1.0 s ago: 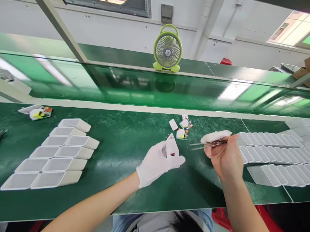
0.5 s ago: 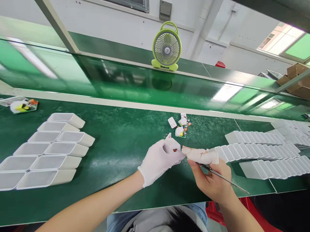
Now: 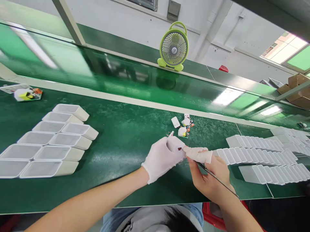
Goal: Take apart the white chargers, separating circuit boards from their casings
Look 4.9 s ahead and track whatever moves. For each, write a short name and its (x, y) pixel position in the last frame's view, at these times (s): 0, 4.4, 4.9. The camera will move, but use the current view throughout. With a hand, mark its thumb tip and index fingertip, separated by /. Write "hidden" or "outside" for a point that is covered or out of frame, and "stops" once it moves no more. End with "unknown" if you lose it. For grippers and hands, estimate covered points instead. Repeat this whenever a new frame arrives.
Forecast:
white charger with open plug cap: (175, 146) (212, 98) (211, 99)
metal tweezers: (217, 179) (201, 98) (184, 129)
left hand: (184, 150)/(180, 152) (103, 142)/(91, 134) unknown
right hand: (190, 156)/(186, 157) (196, 103)/(199, 100) (185, 137)/(185, 131)

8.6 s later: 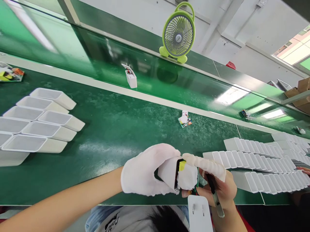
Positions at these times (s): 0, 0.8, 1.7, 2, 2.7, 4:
metal tweezers: (214, 194) hidden (211, 194) (209, 193) (205, 210) (223, 195)
white charger casing: (169, 173) (170, 172) (169, 172) (170, 172) (170, 175) (163, 151)
circuit board with white plug cap: (187, 177) hidden (188, 174) (184, 175) (179, 179) (162, 148)
left hand: (176, 188)/(182, 154) (177, 190)/(182, 154) (178, 190)/(182, 155) (177, 187)/(183, 154) (183, 195)/(200, 172) (176, 161)/(164, 157)

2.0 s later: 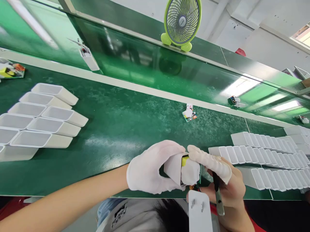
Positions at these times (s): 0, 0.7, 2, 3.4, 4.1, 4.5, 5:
metal tweezers: (217, 192) (214, 211) (234, 196) (203, 168) (206, 179) (257, 170) (243, 185)
white charger casing: (175, 169) (175, 172) (167, 146) (179, 171) (180, 171) (177, 165) (178, 161)
circuit board with white plug cap: (190, 172) (185, 177) (166, 143) (178, 169) (179, 168) (176, 164) (177, 159)
left hand: (183, 183)/(189, 151) (189, 192)/(208, 170) (181, 157)/(168, 153) (181, 202)/(186, 156) unknown
right hand: (192, 180)/(200, 155) (193, 206)/(185, 167) (190, 167)/(189, 170) (175, 184)/(173, 161) (184, 172)/(180, 160) outside/(236, 163) (216, 178)/(219, 182)

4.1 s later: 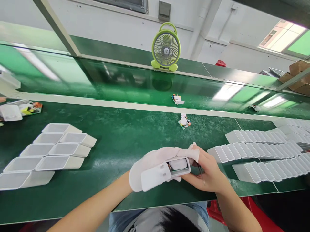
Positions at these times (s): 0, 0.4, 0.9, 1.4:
metal tweezers: (200, 169) (233, 154) (224, 166) (218, 166)
white charger casing: (179, 167) (176, 162) stops
circuit board with white plug cap: (178, 165) (175, 161) stops
right hand: (183, 168)/(178, 157) (263, 145)/(219, 152) (206, 167)/(207, 167) (205, 167)/(205, 165)

